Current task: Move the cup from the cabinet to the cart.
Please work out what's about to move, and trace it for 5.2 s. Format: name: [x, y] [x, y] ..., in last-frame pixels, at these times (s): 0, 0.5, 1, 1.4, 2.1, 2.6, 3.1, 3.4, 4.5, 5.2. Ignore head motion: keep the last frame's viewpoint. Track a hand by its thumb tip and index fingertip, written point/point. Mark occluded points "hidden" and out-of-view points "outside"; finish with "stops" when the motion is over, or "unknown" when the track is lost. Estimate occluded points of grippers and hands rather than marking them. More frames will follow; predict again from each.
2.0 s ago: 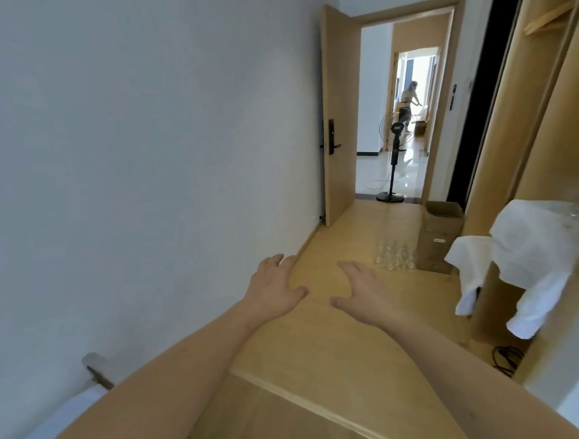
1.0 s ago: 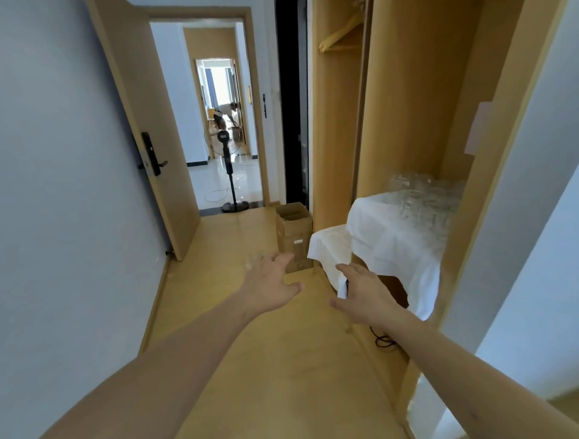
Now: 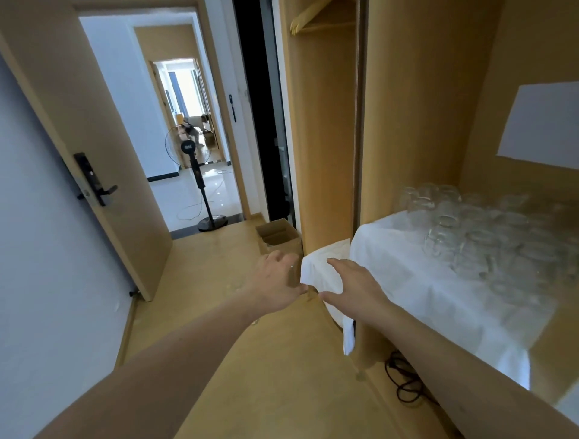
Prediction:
clear tall drinking glass: hidden hidden hidden outside outside outside [578, 230] [573, 228] outside outside
clear tall drinking glass: hidden hidden hidden [543, 211] [543, 211] [543, 211] [543, 215] [542, 217] [525, 132] [515, 88]
left hand: [307, 283]/[296, 255] [340, 251]/[335, 230] [373, 208]/[377, 195] [395, 206]/[404, 190] [471, 182]/[479, 170] [522, 187]/[528, 175] [529, 213]/[545, 199] [525, 214]/[545, 202] [499, 139]/[498, 111] [461, 102]/[469, 75]
right hand: [317, 289]/[329, 256] [348, 257]/[361, 235] [380, 218]/[401, 202] [393, 218]/[420, 206] [483, 195]/[516, 184] [529, 193]/[567, 187] [533, 213]/[556, 201] [536, 215]/[553, 203] [520, 147]/[577, 130] [480, 135]/[532, 111]

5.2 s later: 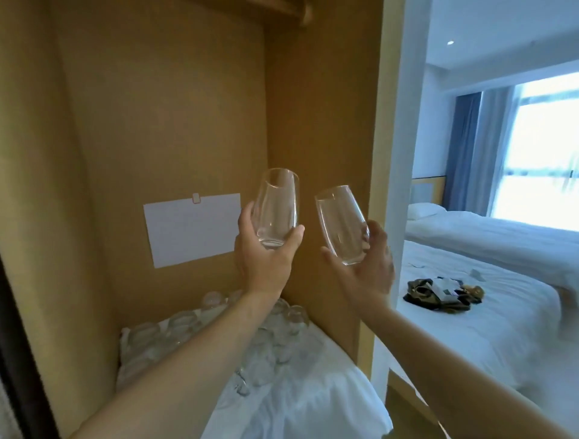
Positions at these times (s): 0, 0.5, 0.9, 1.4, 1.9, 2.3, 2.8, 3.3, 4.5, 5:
clear tall drinking glass: [342, 224] [538, 247] outside outside outside outside outside outside outside outside
clear tall drinking glass: [276, 207] [455, 223] outside outside outside outside outside outside outside outside
left hand: [303, 225]/[255, 199] [497, 256]/[442, 213] outside outside outside outside outside outside outside outside
right hand: [323, 247]/[368, 220] [518, 272]/outside outside outside outside outside outside outside outside outside

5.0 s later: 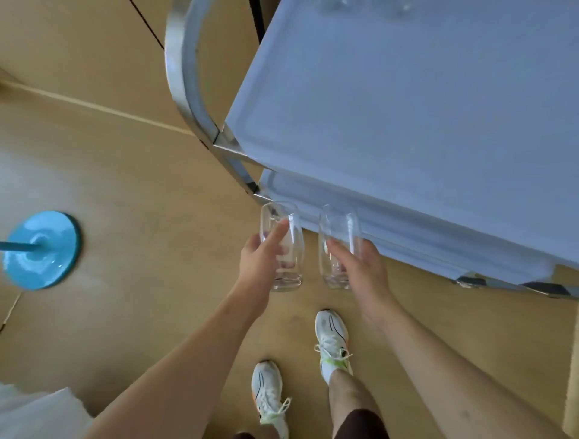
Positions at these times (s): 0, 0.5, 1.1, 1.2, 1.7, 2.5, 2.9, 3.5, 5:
clear tall drinking glass: [340, 246] [362, 208] [365, 200] [358, 196] [349, 163] [323, 79] [325, 66] [320, 74] [320, 74]
clear tall drinking glass: [282, 246] [307, 201] [310, 180] [304, 176] [293, 162] [295, 152] [294, 154] [303, 161] [349, 86]
left hand: [289, 222]/[280, 233] [313, 182]/[306, 186] [321, 171]/[304, 151] [316, 168]/[295, 147] [307, 167]/[287, 138] [310, 169]/[291, 142] [309, 171]/[290, 139] [319, 176]/[301, 142] [331, 179]/[323, 161]
right hand: [329, 239]/[337, 242] [354, 203]/[363, 209] [349, 199]/[378, 183] [344, 195]/[374, 179] [331, 173]/[362, 148] [312, 96]/[339, 74] [312, 89]/[343, 58] [323, 145]/[320, 134] [335, 85]/[367, 63]

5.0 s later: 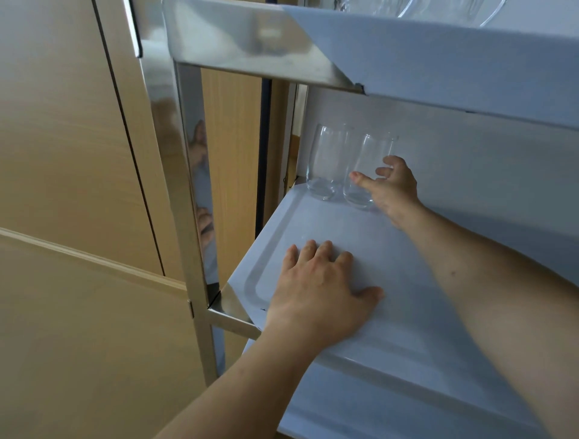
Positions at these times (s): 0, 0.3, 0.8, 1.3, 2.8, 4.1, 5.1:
left hand: [379, 282]/[348, 262] [380, 282]/[349, 259] [380, 282]/[350, 255] [386, 312]/[352, 277] unknown
right hand: [350, 171]/[382, 158] [351, 169]/[383, 156] [363, 224]/[400, 196] [427, 316]/[446, 278] unknown

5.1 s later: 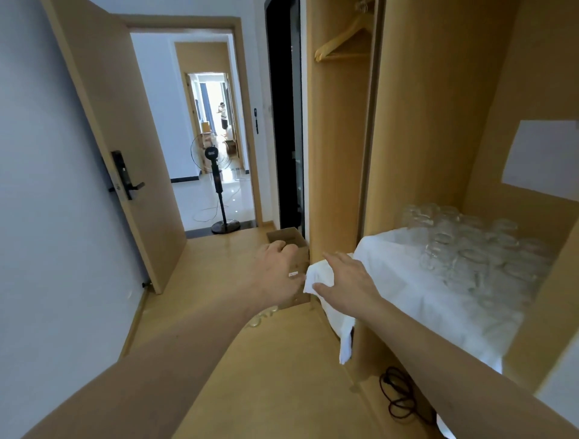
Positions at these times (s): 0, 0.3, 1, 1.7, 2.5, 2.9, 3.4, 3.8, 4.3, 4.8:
clear glass mug with handle: hidden hidden hidden [448, 215] [448, 215] [448, 215] [448, 215] [451, 217] [456, 187] [489, 151]
clear tall drinking glass: hidden hidden hidden outside outside outside [560, 233] [535, 223] [547, 205] [560, 176]
left hand: [303, 273]/[295, 254] [331, 256]/[325, 236] [374, 214]/[378, 201] [436, 215]/[448, 201] [529, 223]/[541, 210] [516, 218]/[528, 210] [469, 212]/[468, 209] [465, 219]/[457, 218] [471, 185]/[465, 183] [486, 148]/[480, 152]
right hand: [311, 280]/[323, 250] [337, 261]/[350, 240] [386, 229]/[408, 217] [443, 225]/[465, 221] [549, 231]/[577, 231] [560, 246]/outside [524, 218]/[553, 201] [505, 209]/[532, 190] [515, 193]/[552, 177] [519, 172]/[559, 165]

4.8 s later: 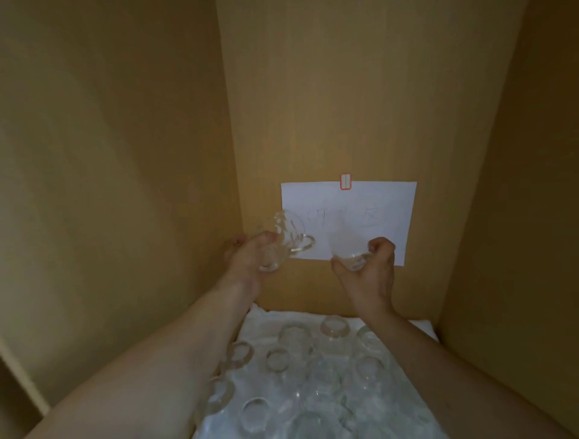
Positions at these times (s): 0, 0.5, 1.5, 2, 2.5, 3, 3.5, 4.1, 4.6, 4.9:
clear glass mug with handle: [281, 239] [271, 246] hidden hidden hidden hidden hidden hidden hidden hidden
clear tall drinking glass: [349, 243] [385, 241] hidden hidden hidden hidden hidden hidden hidden hidden
left hand: [279, 237]/[265, 237] [279, 250]/[283, 244] unknown
right hand: [332, 261]/[368, 243] [353, 272]/[412, 254] unknown

